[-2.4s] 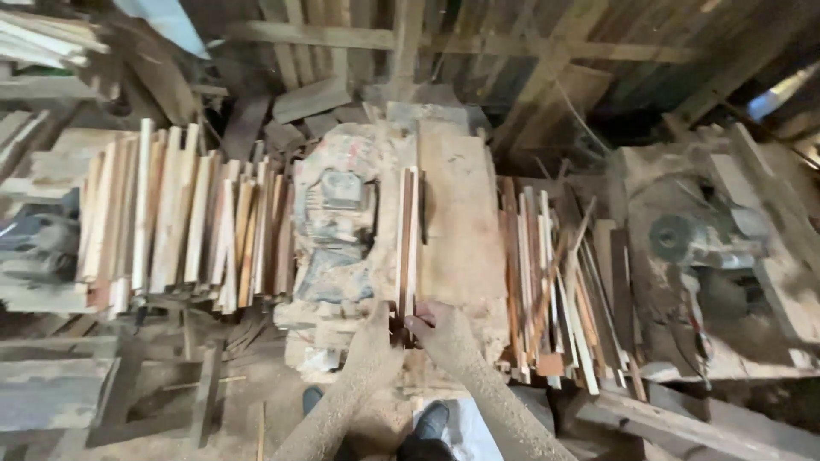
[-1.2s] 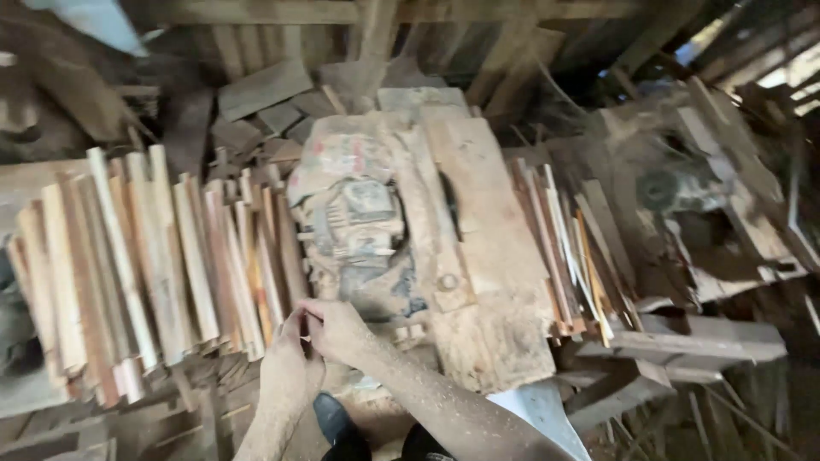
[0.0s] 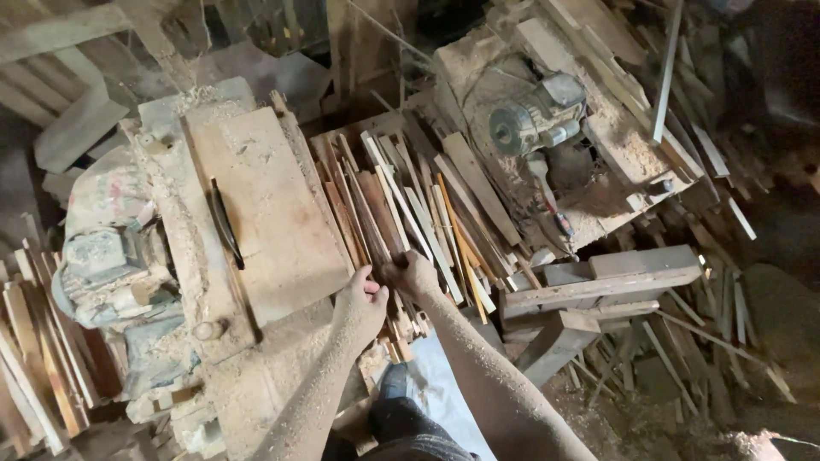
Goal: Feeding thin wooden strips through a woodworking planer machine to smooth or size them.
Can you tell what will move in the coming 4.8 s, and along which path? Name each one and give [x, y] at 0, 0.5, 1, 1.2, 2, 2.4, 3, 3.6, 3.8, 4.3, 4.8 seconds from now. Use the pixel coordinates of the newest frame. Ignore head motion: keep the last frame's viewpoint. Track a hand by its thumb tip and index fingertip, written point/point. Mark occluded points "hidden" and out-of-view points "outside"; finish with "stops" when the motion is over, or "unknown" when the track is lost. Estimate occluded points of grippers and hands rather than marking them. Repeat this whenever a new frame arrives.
pale flat slat: hidden hidden hidden hidden hidden hidden hidden hidden [436, 196] [492, 227] [492, 227]
yellow wooden strip: hidden hidden hidden hidden hidden hidden hidden hidden hidden [376, 226] [414, 212]
flat tan board: hidden hidden hidden hidden [369, 212] [388, 218] [442, 200] [447, 210] [447, 210] [447, 210] hidden
thin reddish stick: hidden [403, 217] [423, 201] [432, 193] [475, 159] stops
left hand: [386, 289]/[371, 269] [401, 282]/[386, 262] [407, 278]/[393, 260] [413, 277]/[401, 261] [404, 282]/[391, 269] [399, 285]/[388, 272] [401, 286]/[389, 272] [388, 285]/[378, 272] stops
right hand: [380, 269]/[394, 263] [425, 230]/[431, 246] [437, 206]/[430, 221] [434, 204]/[439, 217] [412, 245]/[421, 236] [400, 246]/[409, 252] [447, 224]/[469, 211] [378, 267]/[395, 260] [409, 252]/[420, 250] [380, 291]/[397, 280] [414, 265]/[432, 258]

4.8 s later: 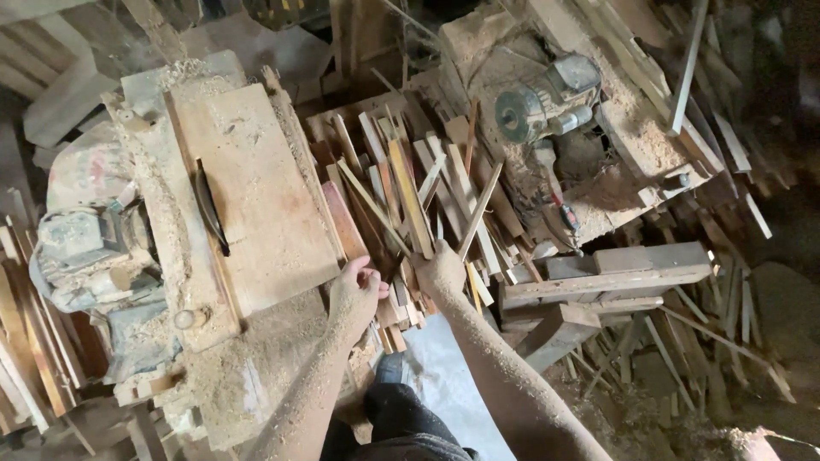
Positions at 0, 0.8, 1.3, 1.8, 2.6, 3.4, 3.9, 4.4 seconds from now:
pinkish plank: [346, 228] [423, 213] [483, 223] stops
orange plank: hidden hidden hidden hidden hidden [433, 251] [433, 251] [423, 266]
pale weathered boards: hidden [348, 227] [348, 227] [348, 227] [373, 251] [374, 237] [373, 248] [379, 259]
yellow wooden strip: [410, 201] [442, 200] [442, 200] hidden hidden hidden hidden hidden
left hand: [376, 274]/[370, 260] [388, 274]/[379, 261] [383, 282]/[377, 264] [382, 280]/[376, 264] [397, 314]/[387, 307] [398, 281]/[400, 302] [400, 290]/[383, 303] [403, 298]/[398, 320]
right hand: [408, 257]/[427, 250] [417, 270]/[432, 253] [383, 271]/[387, 246] [408, 260]/[418, 231] [413, 269]/[416, 243] [445, 247]/[447, 234] [412, 301]/[438, 267] [417, 302]/[432, 293]

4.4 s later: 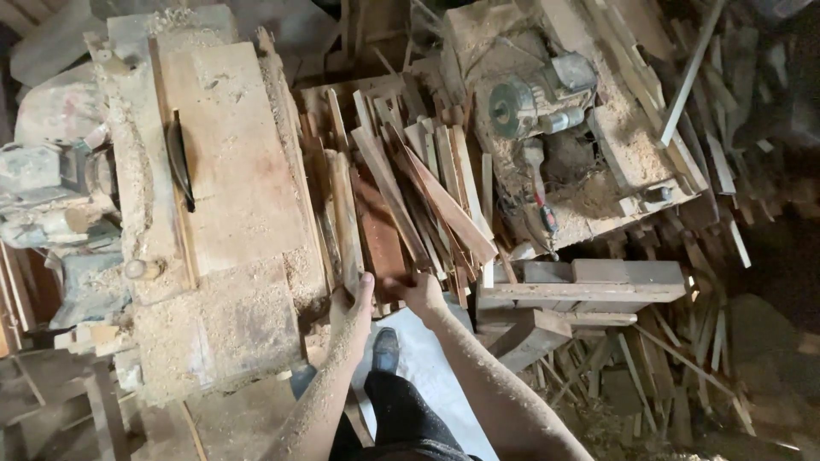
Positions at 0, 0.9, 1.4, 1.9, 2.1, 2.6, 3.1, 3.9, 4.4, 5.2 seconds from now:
pinkish plank: [450, 206] [450, 206] [444, 175] [461, 183] stops
orange plank: [379, 233] [382, 223] [364, 204] [349, 175] [336, 174] [378, 195] [345, 190] [384, 175] [313, 154] [307, 176]
reddish-brown plank: hidden hidden hidden hidden hidden hidden [400, 203] [404, 186] [343, 166] [338, 187]
pale weathered boards: [343, 228] [346, 223] [335, 216] [319, 195] [312, 196] [349, 206] [319, 202] hidden hidden hidden
pale square batten: hidden hidden hidden hidden hidden hidden hidden [431, 188] [455, 154] [455, 154]
thin white strip: hidden hidden hidden [396, 172] [396, 172] [415, 180] [435, 187] hidden hidden hidden
left hand: [368, 274]/[362, 297] [402, 278]/[385, 272] [380, 263]/[362, 263] [359, 258]/[338, 260] [356, 251]/[334, 250] [400, 264]/[383, 270] [376, 257]/[363, 250] [424, 240]/[405, 239] [362, 216]/[348, 216] [348, 236]/[332, 242]
right hand: [386, 283]/[404, 277] [404, 266]/[412, 285] [447, 220]/[465, 202] [404, 249]/[411, 216] [393, 252]/[408, 240] [348, 286]/[355, 289] [419, 266]/[423, 255] [428, 252]/[424, 263] [386, 257]/[395, 250] [363, 292]/[376, 265]

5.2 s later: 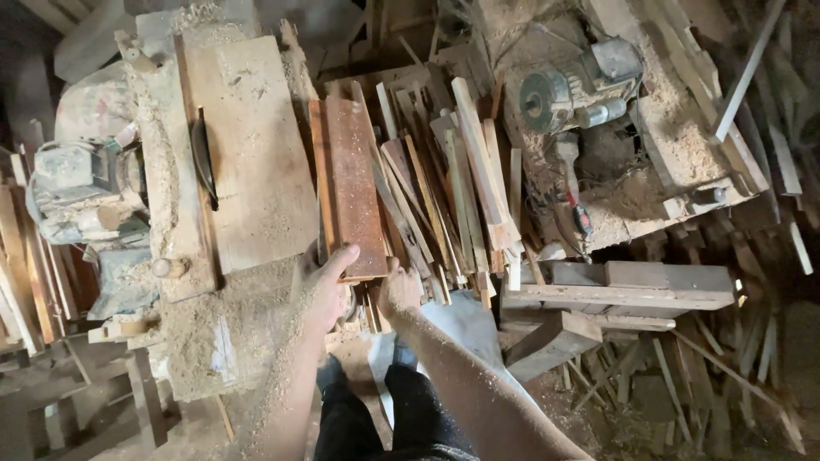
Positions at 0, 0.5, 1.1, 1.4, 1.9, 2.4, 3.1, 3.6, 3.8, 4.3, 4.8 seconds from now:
thick grey-brown plank: hidden hidden [389, 197] [427, 144] [437, 176] [432, 185] [330, 255] [253, 294] [237, 294] [245, 266] [252, 245]
orange plank: [322, 179] [315, 187] [307, 177] [306, 147] [370, 185] [393, 194] [395, 211] stops
reddish-brown plank: [355, 187] [349, 193] [341, 183] [346, 157] [397, 193] [413, 202] [419, 211] stops
left hand: [365, 238]/[349, 243] [362, 241]/[350, 244] [352, 241]/[338, 238] [356, 226]/[342, 226] [407, 243]/[388, 242] [437, 267]/[416, 252] [345, 304]/[348, 284] [290, 370]/[287, 333] [269, 375]/[259, 340] [276, 382]/[257, 343] [271, 356]/[257, 318]
right hand: [382, 289]/[396, 261] [365, 283]/[386, 267] [397, 235]/[393, 242] [420, 233]/[443, 212] [466, 209]/[449, 229] [438, 250]/[456, 231] [330, 280]/[365, 251] [223, 330]/[254, 323] [221, 321]/[255, 321] [239, 280]/[260, 274] [232, 259]/[250, 246]

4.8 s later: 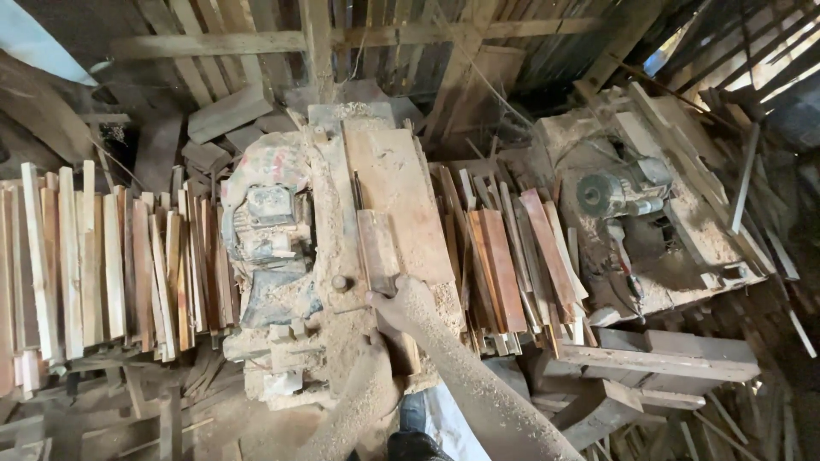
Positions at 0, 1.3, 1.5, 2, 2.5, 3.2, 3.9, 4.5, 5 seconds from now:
thick grey-brown plank: [383, 282] [378, 250] [379, 246] [378, 241] [376, 233] [376, 226] [374, 215] [371, 209] [372, 208]
left hand: [393, 380]/[380, 345] [371, 315]/[370, 289] [383, 331]/[369, 287] [370, 325]/[370, 287] [366, 317]/[372, 280] [375, 304]/[370, 269] [364, 286]/[367, 254] [364, 285]/[365, 251] [360, 291]/[366, 248]
right hand: [366, 292]/[375, 283] [363, 261]/[368, 259] [362, 256]/[374, 255] [360, 248]/[382, 239] [378, 240]/[378, 240] [379, 238]/[386, 239] [380, 238]/[386, 229] [369, 230]/[377, 223] [374, 223]/[380, 218]

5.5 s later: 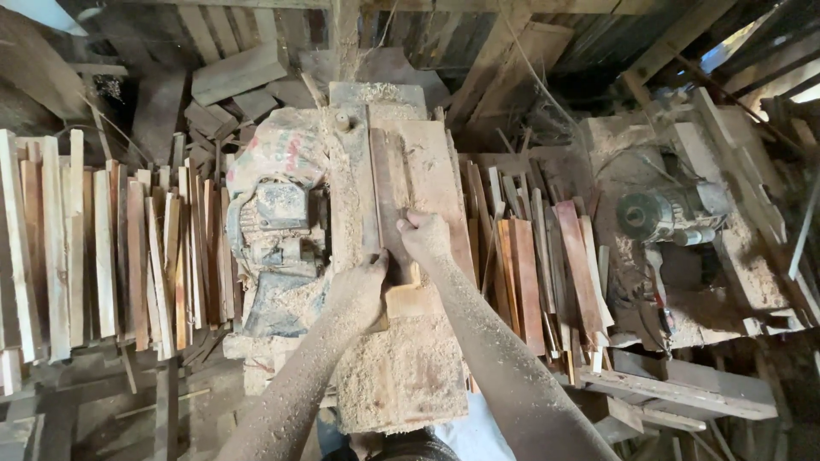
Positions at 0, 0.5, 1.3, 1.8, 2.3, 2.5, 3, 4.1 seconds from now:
thick grey-brown plank: [393, 207] [392, 198] [391, 187] [390, 183] [389, 175] [388, 173] [387, 165] [390, 157]
left hand: [372, 295]/[384, 254] [372, 282]/[383, 247] [368, 260]/[383, 237] [366, 262]/[383, 234] [367, 256]/[383, 225] [367, 255]/[382, 224] [372, 242]/[382, 217] [386, 232]/[384, 212]
right hand: [398, 227]/[400, 225] [395, 219]/[397, 218] [391, 204]/[396, 199] [390, 201]/[391, 199] [390, 191]/[393, 187] [394, 188]/[396, 185] [391, 182]/[393, 180] [392, 174]/[397, 178]

